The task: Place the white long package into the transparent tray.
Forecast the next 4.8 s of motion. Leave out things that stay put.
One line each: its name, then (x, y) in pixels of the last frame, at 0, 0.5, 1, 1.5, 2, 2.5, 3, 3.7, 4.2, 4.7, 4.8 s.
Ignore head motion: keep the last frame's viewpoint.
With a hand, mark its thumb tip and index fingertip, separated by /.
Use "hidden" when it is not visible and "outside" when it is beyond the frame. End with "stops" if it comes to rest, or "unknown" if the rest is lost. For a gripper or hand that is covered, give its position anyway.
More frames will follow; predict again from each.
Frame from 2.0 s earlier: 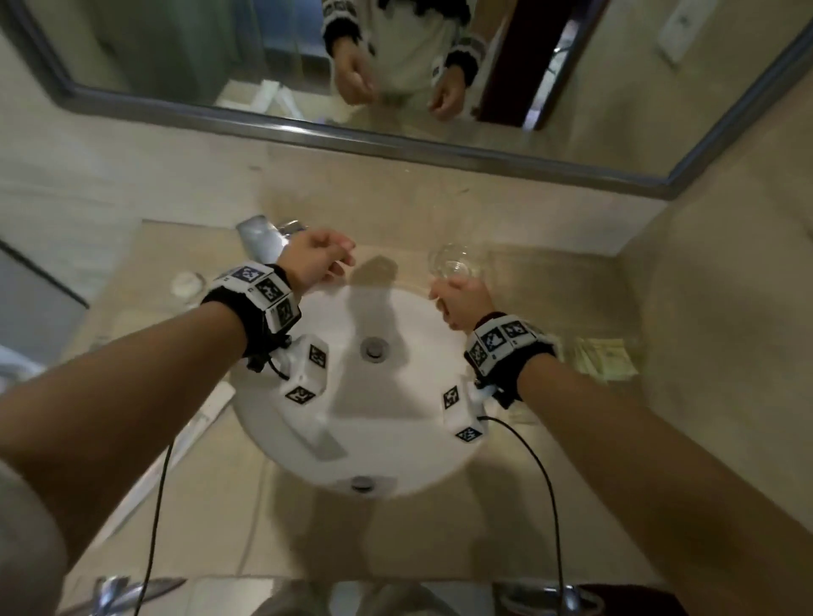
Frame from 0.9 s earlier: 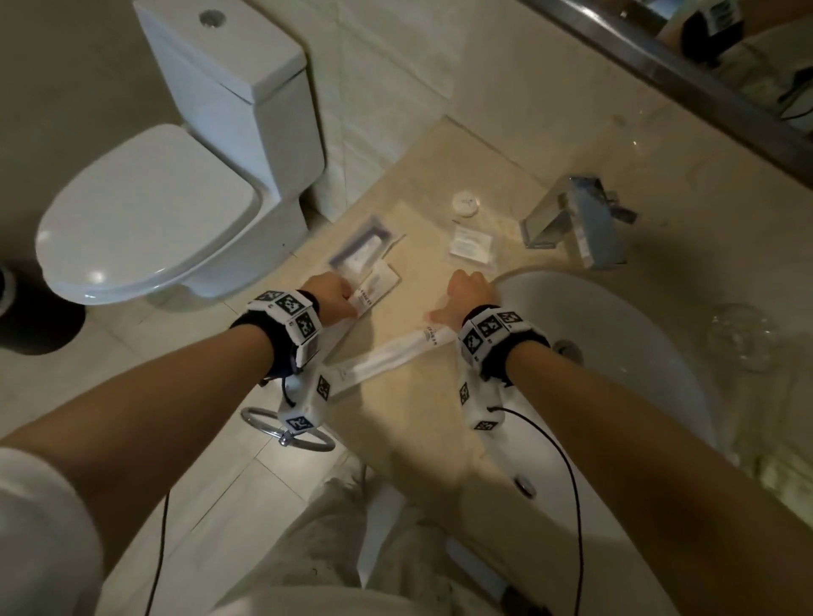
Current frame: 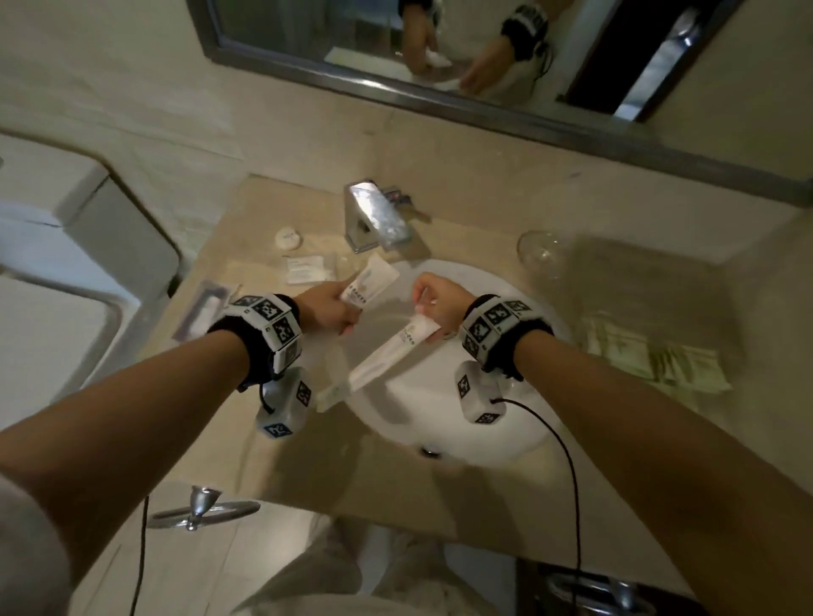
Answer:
long white package: (381, 359) (608, 350) (709, 379) (709, 402) (665, 413) (716, 418) (716, 418) hidden hidden hidden hidden
long white package: (360, 292) (578, 313) (667, 357) (664, 358) (653, 332) (682, 353) (695, 373) (673, 410) stops
left hand: (354, 320)/(361, 315) (559, 337)/(563, 331) (633, 387)/(624, 374) (643, 374)/(624, 368) (643, 330)/(631, 349) (665, 359)/(659, 368) (670, 370)/(654, 369) (621, 388)/(616, 386) (527, 278)/(513, 288) (223, 302)/(222, 307) (202, 315)/(191, 310)
right hand: (420, 303)/(415, 303) (644, 312)/(650, 306) (762, 354)/(769, 349) (740, 400)/(742, 403) (701, 414)/(711, 416) (720, 346)/(709, 352) (748, 380)/(736, 374) (739, 424)/(742, 416) (576, 274)/(569, 269) (313, 271)/(315, 272) (301, 277)/(305, 270)

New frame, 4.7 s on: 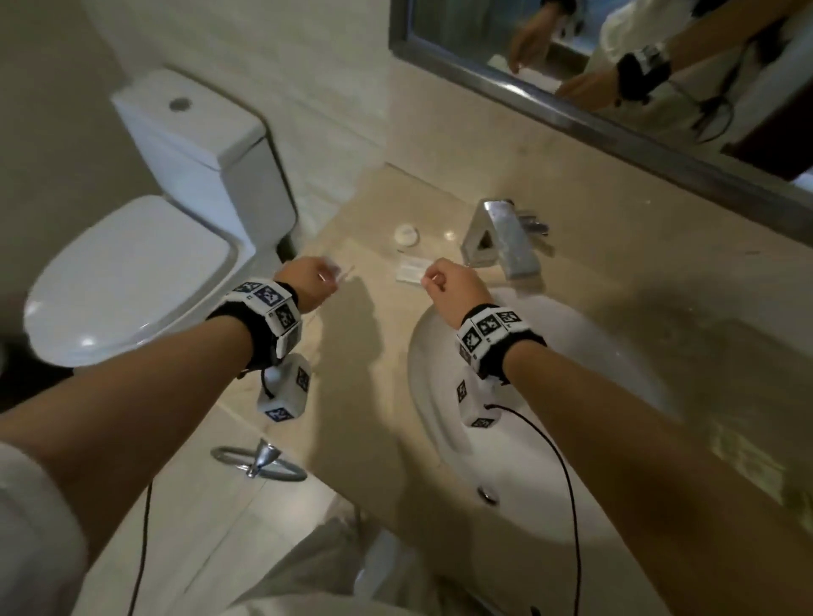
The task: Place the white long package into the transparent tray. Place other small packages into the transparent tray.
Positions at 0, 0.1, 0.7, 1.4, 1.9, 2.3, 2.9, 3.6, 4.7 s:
small white packet with pink stripe: (413, 271) (413, 271) (410, 275) (426, 284) (562, 346) (696, 416) (776, 500) (724, 495) (731, 497)
translucent packet with blue item: (338, 274) (338, 274) (316, 295) (373, 299) (519, 358) (643, 403) (727, 424) (711, 426) outside
left hand: (336, 284)/(332, 287) (313, 289)/(304, 281) (319, 301)/(305, 289) (382, 281)/(391, 289) (549, 340)/(542, 348) (686, 400)/(674, 402) (750, 440)/(737, 437) (735, 438)/(730, 437) outside
right hand: (426, 278)/(426, 278) (410, 279)/(415, 272) (418, 289)/(427, 271) (436, 290)/(434, 283) (588, 354)/(580, 327) (755, 422)/(723, 418) (794, 509)/(787, 515) (746, 513)/(757, 524) outside

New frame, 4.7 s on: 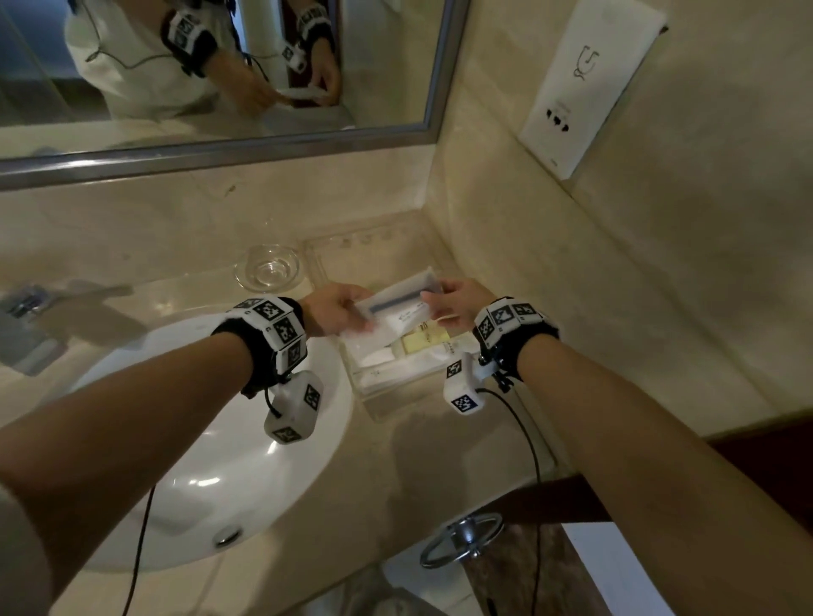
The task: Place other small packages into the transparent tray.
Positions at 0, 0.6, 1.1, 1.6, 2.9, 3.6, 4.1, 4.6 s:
translucent packet with blue item: (394, 311) (440, 331) (428, 338) stops
left hand: (372, 327)/(380, 307) (351, 318)/(360, 314) (357, 336)/(363, 334) (357, 331)/(359, 328) (347, 322)/(358, 325) (422, 317)/(436, 316) (419, 322)/(427, 316) (394, 334)/(399, 330)
right hand: (421, 297)/(419, 293) (461, 316)/(466, 321) (447, 324)/(465, 322) (457, 306)/(458, 306) (400, 309)/(394, 312) (462, 309)/(453, 305) (448, 311)/(440, 313) (450, 344)/(450, 332)

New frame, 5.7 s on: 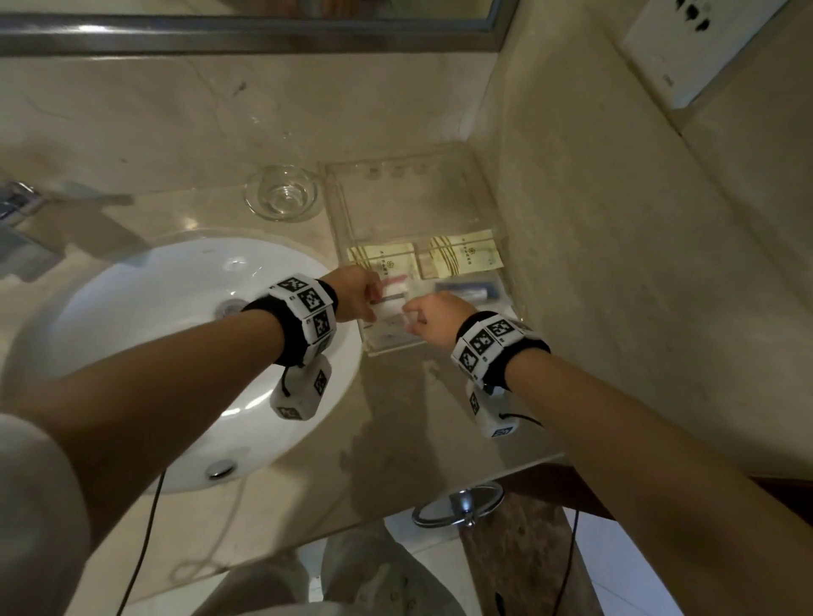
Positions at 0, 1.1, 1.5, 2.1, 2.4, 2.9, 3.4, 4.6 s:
left hand: (375, 318)/(376, 297) (379, 296)/(382, 291) (419, 322)/(423, 323) (429, 316)/(437, 320) (427, 309)/(435, 312) (393, 304)/(384, 289) (386, 315)/(377, 280) (374, 277)/(374, 271)
right hand: (408, 324)/(404, 316) (413, 317)/(410, 319) (475, 319)/(477, 324) (490, 307)/(488, 326) (495, 309)/(500, 333) (446, 296)/(439, 285) (417, 311)/(426, 280) (425, 288)/(425, 288)

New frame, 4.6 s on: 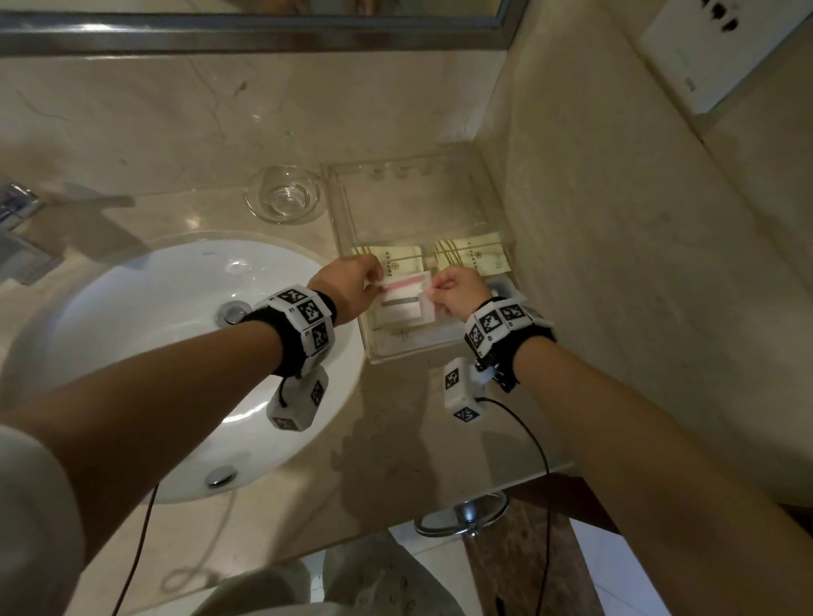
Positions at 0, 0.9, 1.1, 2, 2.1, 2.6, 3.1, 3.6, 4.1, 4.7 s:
small white packet with pink stripe: (404, 297) (368, 221) stops
transparent tray: (436, 298) (436, 298) (436, 298) (436, 298) (436, 298) (436, 299) (434, 300) (428, 279) (418, 235) (411, 208)
small yellow striped packet: (473, 254) (473, 254) (473, 254) (471, 260) (470, 260) (447, 184) stops
small yellow striped packet: (394, 260) (397, 267) (396, 268) (368, 187) stops
left hand: (377, 282)/(377, 275) (377, 282)/(380, 273) (375, 279)/(378, 272) (441, 283)/(444, 290) (439, 279)/(442, 289) (417, 356)/(421, 281) (391, 370)/(407, 288) (379, 343)/(397, 269) (367, 289)/(386, 238) (354, 258)/(385, 226)
right hand: (429, 293)/(429, 293) (427, 295)/(425, 284) (429, 299)/(415, 299) (500, 284)/(488, 285) (500, 282)/(491, 285) (470, 357)/(474, 319) (465, 351)/(472, 324) (463, 323)/(469, 280) (457, 272)/(463, 251) (454, 248)/(444, 240)

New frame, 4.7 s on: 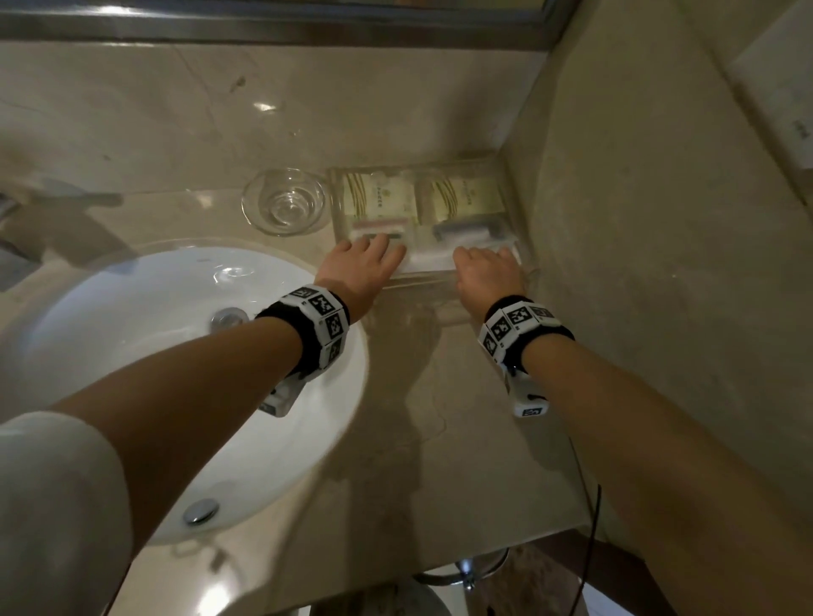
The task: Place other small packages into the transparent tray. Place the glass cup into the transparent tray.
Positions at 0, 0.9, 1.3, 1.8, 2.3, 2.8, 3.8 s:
small round white soap: hidden outside outside outside outside (63, 174) (279, 208)
left hand: (359, 280)/(395, 244) outside outside outside outside (280, 206)/(272, 186) (263, 218)/(257, 199)
right hand: (470, 273)/(460, 262) (211, 232)/(233, 224) (138, 242)/(145, 244) (135, 259)/(159, 249) (181, 234)/(196, 222) (394, 219)/(398, 213) (348, 201)/(350, 222)

